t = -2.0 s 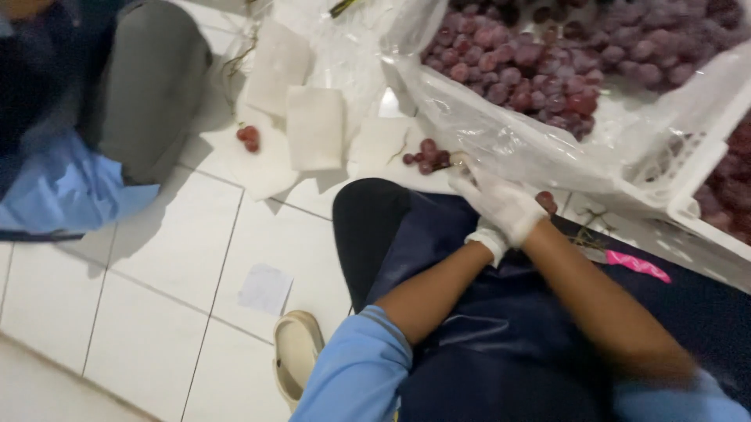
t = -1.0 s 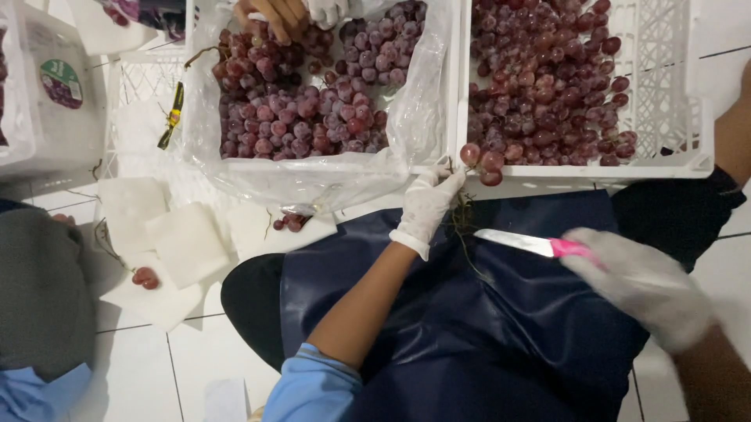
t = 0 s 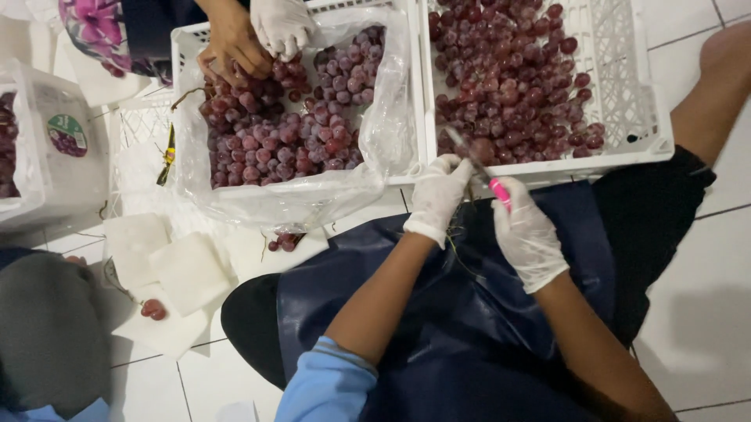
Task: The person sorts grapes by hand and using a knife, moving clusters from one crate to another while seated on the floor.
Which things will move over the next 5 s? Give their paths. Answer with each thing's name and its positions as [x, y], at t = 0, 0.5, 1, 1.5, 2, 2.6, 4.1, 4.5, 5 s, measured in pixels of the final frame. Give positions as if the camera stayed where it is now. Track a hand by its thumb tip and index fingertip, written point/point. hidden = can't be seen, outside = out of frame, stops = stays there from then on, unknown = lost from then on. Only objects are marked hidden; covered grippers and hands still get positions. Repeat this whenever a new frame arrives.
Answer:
pink-handled knife: [487, 178] [476, 188] [473, 192] [482, 210] [465, 220] stops
small red grape sprig: [481, 152] [464, 156] [461, 158] [456, 150] hidden hidden hidden hidden hidden
left hand: [478, 160]/[471, 165] [460, 179]/[456, 180] [459, 181]/[453, 179] [426, 223]/[425, 211] [413, 261]/[406, 237] [349, 221]/[354, 197] [367, 202]/[362, 197] [364, 200]/[359, 195] [365, 208]/[361, 201]
right hand: [493, 197]/[500, 176] [483, 211]/[491, 195] [479, 209]/[489, 204] [495, 220]/[493, 207] [448, 165]/[439, 137] [539, 67]/[539, 55] [338, 135]/[339, 117] [364, 127]/[362, 115] [318, 178]/[310, 157]

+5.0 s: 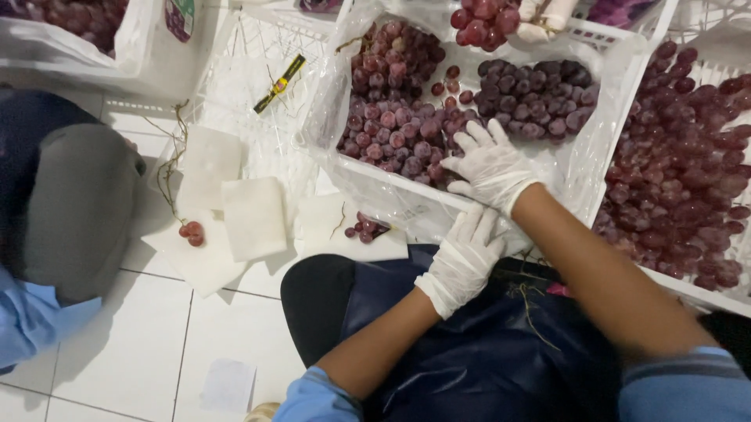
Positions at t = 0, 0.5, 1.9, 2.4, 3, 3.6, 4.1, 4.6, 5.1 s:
small red grape cluster: hidden hidden hidden [510, 190] [545, 311] [554, 303] [574, 307] [588, 325] [598, 322]
left hand: [498, 246]/[499, 238] [452, 164]/[448, 154] [500, 189]/[487, 183] [537, 145]/[531, 149] [556, 269]/[548, 263] [561, 318]/[544, 264] [573, 316]/[564, 270] [588, 323]/[583, 279] [595, 312]/[590, 299]
right hand: [449, 188]/[448, 163] [510, 163]/[512, 155] [567, 171]/[561, 160] [561, 301]/[561, 275] [572, 315]/[581, 274] [585, 297]/[575, 279] [562, 345]/[582, 282] [592, 318]/[595, 291] [606, 310]/[607, 296]

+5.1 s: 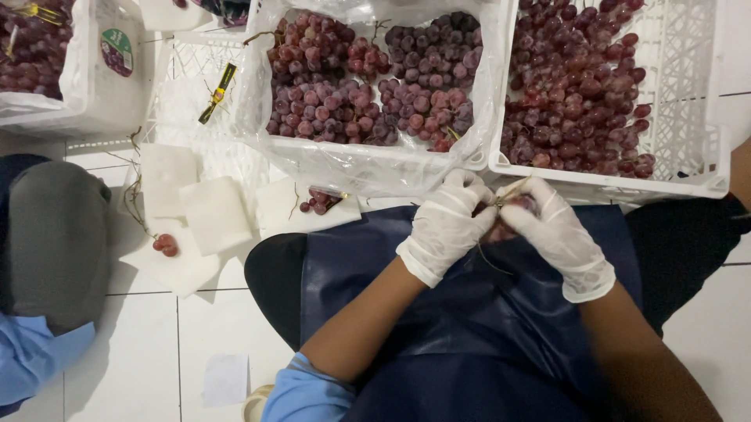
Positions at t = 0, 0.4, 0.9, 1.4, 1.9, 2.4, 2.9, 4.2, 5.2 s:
small red grape cluster: [502, 217] [505, 200] [459, 205] [485, 237] [476, 235] [467, 233] [479, 217] [497, 228] [479, 175]
left hand: [497, 209]/[493, 200] [493, 197]/[485, 206] [450, 195]/[442, 196] [485, 226]/[492, 198] [483, 227]/[474, 231] [463, 221]/[468, 212] [473, 195]/[461, 175] [488, 233]/[501, 208] [466, 163]/[461, 164]
right hand: [503, 203]/[505, 193] [501, 205]/[513, 203] [568, 171]/[557, 176] [500, 227]/[493, 220] [491, 219]/[504, 225] [579, 137]/[593, 120] [491, 203]/[481, 184] [488, 239]/[502, 221] [512, 235]/[510, 225]

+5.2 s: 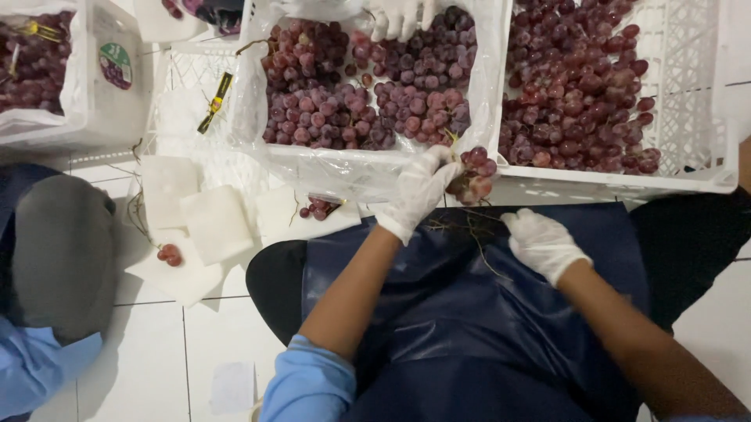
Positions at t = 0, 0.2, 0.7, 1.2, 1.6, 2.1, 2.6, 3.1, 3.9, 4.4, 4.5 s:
pink-handled knife: hidden [594, 246] [608, 172] [623, 174] [634, 163] [630, 163] [639, 164] [628, 156] [624, 139] [606, 151] [606, 155]
small red grape cluster: [474, 177] [508, 172] [536, 180] [545, 180] [540, 182] [542, 183] [547, 183] [549, 183] [551, 173] [541, 176] [536, 180]
left hand: [461, 166]/[456, 167] [496, 155]/[498, 145] [532, 159]/[529, 157] [546, 161]/[542, 154] [527, 170]/[524, 165] [527, 169]/[523, 165] [538, 183]/[533, 177] [544, 174]/[540, 169] [537, 169]/[538, 169] [524, 164]/[526, 164] [524, 165]/[525, 165]
right hand: [512, 236]/[510, 225] [593, 257]/[581, 246] [568, 198]/[572, 189] [570, 201]/[571, 187] [570, 203]/[579, 176] [571, 206]/[566, 182] [566, 193]/[588, 196] [564, 199]/[571, 183] [558, 177]/[561, 186] [572, 206]/[570, 189] [566, 201]/[571, 189]

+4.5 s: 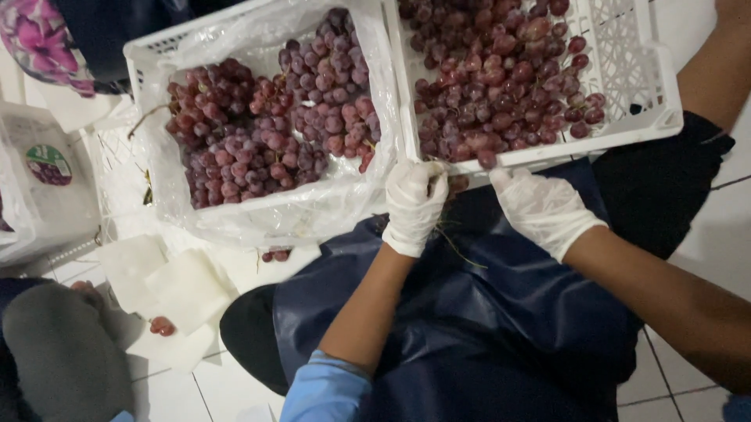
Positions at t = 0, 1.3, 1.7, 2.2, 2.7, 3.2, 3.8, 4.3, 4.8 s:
pink-handled knife: [481, 175] [518, 165] [502, 180] [502, 208] [509, 180] [525, 165] [476, 185] [516, 159] [487, 169]
small red grape cluster: [459, 181] [467, 169] [465, 191] [451, 218] [465, 220] [479, 193] [463, 158] [490, 128] [464, 148]
left hand: [443, 168]/[442, 169] [452, 177]/[437, 166] [457, 197]/[443, 189] [441, 212]/[439, 191] [461, 234]/[468, 196] [474, 209]/[466, 167] [461, 173]/[453, 159] [486, 144]/[474, 136] [467, 170]/[454, 165]
right hand: [500, 191]/[504, 174] [485, 196]/[522, 151] [467, 201]/[489, 161] [473, 245]/[500, 194] [480, 201]/[493, 164] [501, 190]/[519, 147] [481, 202]/[482, 183] [517, 171]/[517, 153] [498, 186]/[497, 165]

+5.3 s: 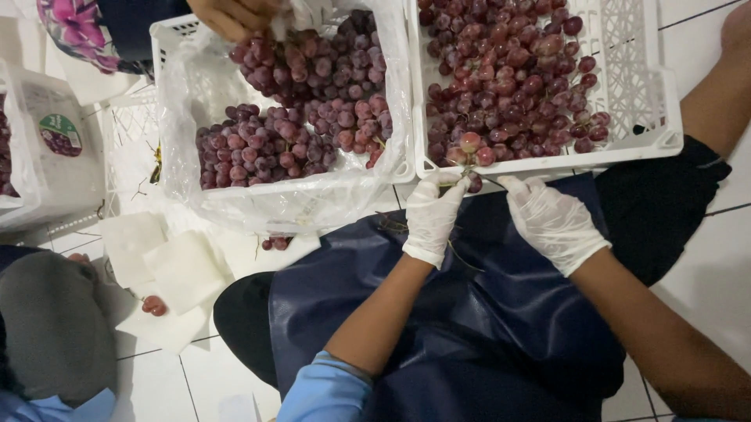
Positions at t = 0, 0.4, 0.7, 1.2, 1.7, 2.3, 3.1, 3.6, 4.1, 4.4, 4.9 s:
pink-handled knife: [493, 182] [493, 175] [490, 175] [482, 173] [505, 177] [492, 168] [539, 202] [462, 230] stops
small red grape cluster: [469, 157] [472, 158] [471, 159] [478, 158] [490, 162] [487, 153] hidden hidden hidden hidden hidden
large purple grape bunch: [352, 123] [352, 123] [352, 123] [352, 123] [352, 123] [352, 123] [352, 123] [352, 123] [356, 117] [349, 121] [325, 118]
left hand: [467, 175]/[460, 173] [467, 183]/[461, 179] [465, 186]/[462, 181] [466, 182]/[461, 180] [446, 181]/[438, 181] [493, 179]/[486, 178] [455, 206]/[463, 193] [309, 158]/[308, 140] [390, 151]/[389, 143] [345, 119]/[347, 118] [297, 95]/[297, 90]
right hand: [513, 198]/[509, 182] [515, 189]/[520, 176] [516, 195]/[505, 177] [505, 194]/[500, 182] [523, 191]/[524, 180] [507, 192]/[522, 177] [539, 216]/[542, 193] [471, 236]/[468, 224] [473, 236]/[471, 220] [467, 235]/[464, 222] [470, 234]/[464, 222]

